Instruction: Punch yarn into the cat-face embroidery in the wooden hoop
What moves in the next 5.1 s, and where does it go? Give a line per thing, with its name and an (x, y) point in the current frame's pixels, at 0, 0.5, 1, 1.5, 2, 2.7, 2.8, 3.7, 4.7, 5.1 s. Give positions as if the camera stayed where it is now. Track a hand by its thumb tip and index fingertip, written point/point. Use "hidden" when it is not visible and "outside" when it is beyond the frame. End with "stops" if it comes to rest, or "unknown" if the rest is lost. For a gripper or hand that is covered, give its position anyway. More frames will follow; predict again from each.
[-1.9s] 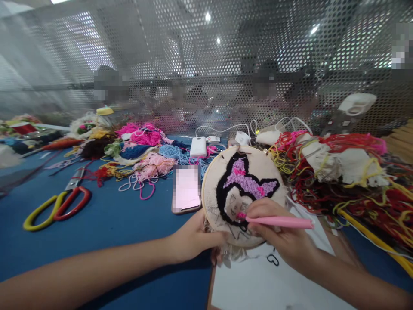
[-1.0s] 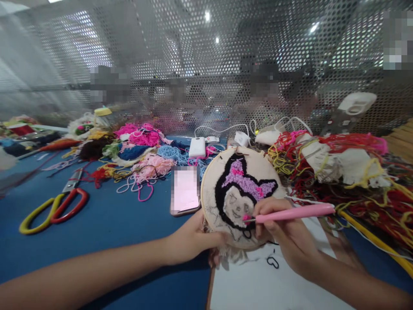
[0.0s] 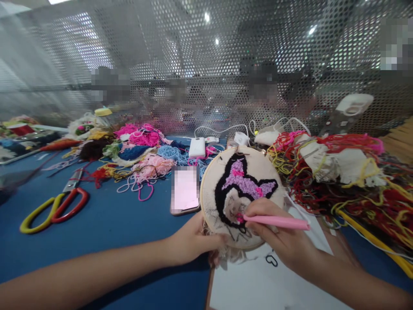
pink punch needle: (276, 221) (284, 204) (287, 196) (275, 214) (286, 204) (282, 204) (277, 204) (287, 196) (268, 215) (271, 211)
right hand: (249, 222)/(244, 220) (260, 210)/(255, 213) (266, 201)/(260, 205) (250, 217)/(246, 218) (263, 209)/(255, 211) (259, 208)/(254, 211) (254, 211)/(250, 214) (269, 201)/(262, 205) (250, 217)/(245, 218) (249, 216)/(245, 218)

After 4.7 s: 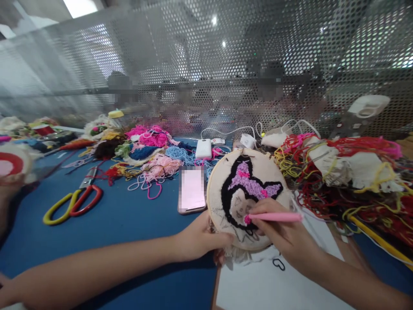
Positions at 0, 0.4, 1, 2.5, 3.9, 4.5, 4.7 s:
wooden embroidery hoop with cat-face design: (249, 199) (250, 200) (250, 200) (248, 199) (247, 197) (253, 125) (282, 38)
pink punch needle: (276, 217) (278, 213) (283, 209) (297, 201) (284, 214) (389, 228) hidden
left hand: (239, 240)/(236, 237) (239, 240)/(236, 239) (237, 239)/(237, 235) (237, 236)/(235, 234) (238, 235)/(236, 237) (235, 204)/(247, 203) (251, 162)/(269, 153)
right hand: (257, 218)/(252, 219) (256, 218)/(251, 219) (260, 212)/(255, 217) (276, 207)/(266, 209) (261, 216)/(259, 220) (288, 189)/(285, 187) (310, 128)/(308, 132)

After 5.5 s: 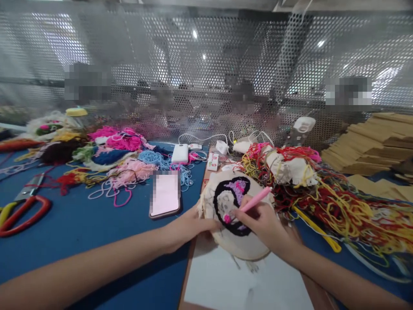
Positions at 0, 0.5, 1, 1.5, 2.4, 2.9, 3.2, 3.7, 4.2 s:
wooden embroidery hoop with cat-face design: (238, 214) (243, 211) stops
pink punch needle: (254, 201) (267, 218) (265, 259) (282, 228) (259, 244) (281, 228) (285, 222) (274, 228) (273, 230)
left hand: (225, 225)/(225, 208) (223, 231)/(231, 229) (224, 238)/(232, 237) (223, 233)/(225, 239) (225, 233)/(223, 245) (225, 233)/(226, 239) stops
right hand: (233, 211)/(244, 221) (239, 222)/(242, 225) (235, 241)/(233, 233) (251, 224)/(250, 230) (230, 241)/(235, 238) (249, 227)/(250, 230) (253, 222)/(254, 228) (243, 228)/(246, 233) (242, 227)/(243, 233)

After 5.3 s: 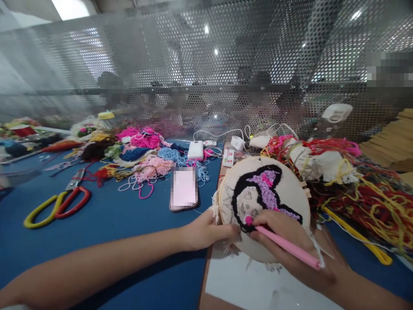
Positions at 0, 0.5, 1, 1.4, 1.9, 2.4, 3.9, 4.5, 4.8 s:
pink punch needle: (287, 246) (283, 242) (301, 225) (308, 212) (307, 220) (295, 221) (307, 203) (299, 223) (287, 235)
left hand: (247, 232)/(244, 236) (246, 232)/(248, 230) (245, 231)/(249, 230) (245, 228)/(250, 224) (245, 228)/(245, 231) (245, 229)/(245, 234) (245, 229)/(246, 233) (244, 229)/(247, 230) (245, 230)/(245, 234)
right hand: (254, 231)/(255, 229) (252, 233)/(262, 243) (266, 221)/(267, 228) (274, 213)/(275, 222) (268, 218)/(269, 223) (259, 223)/(265, 226) (277, 208)/(275, 214) (262, 222)/(264, 224) (256, 226)/(257, 228)

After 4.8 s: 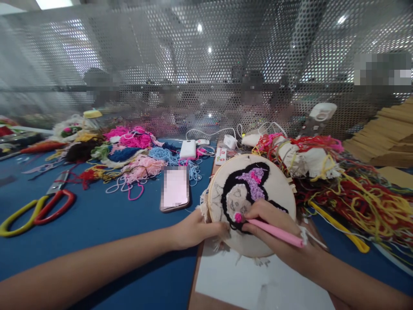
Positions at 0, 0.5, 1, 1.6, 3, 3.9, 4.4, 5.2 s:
pink punch needle: (274, 231) (293, 204) (297, 200) (292, 209) (272, 219) (297, 197) (302, 199) (297, 203)
right hand: (245, 224)/(246, 226) (261, 207)/(263, 215) (266, 202)/(267, 212) (255, 211)/(259, 217) (250, 217)/(250, 220) (273, 192)/(277, 203) (276, 199)/(282, 201) (270, 200)/(267, 204)

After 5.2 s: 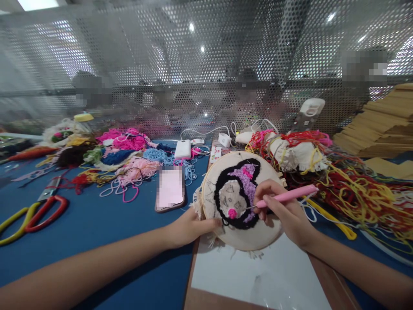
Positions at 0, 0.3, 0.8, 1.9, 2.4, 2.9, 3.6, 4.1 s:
pink punch needle: (286, 196) (286, 197) (281, 211) (286, 189) (278, 207) (264, 221) (270, 229) (278, 218)
left hand: (226, 224)/(226, 225) (226, 223)/(224, 228) (226, 224)/(229, 226) (225, 221)/(226, 223) (227, 223)/(227, 224) (227, 226)/(235, 218) (225, 226)/(236, 223) (222, 226)/(233, 221)
right hand: (261, 195)/(258, 199) (260, 196)/(255, 204) (251, 214)/(253, 215) (262, 187)/(263, 202) (249, 207)/(253, 216) (243, 220)/(240, 221) (253, 222)/(239, 219) (247, 216)/(245, 216)

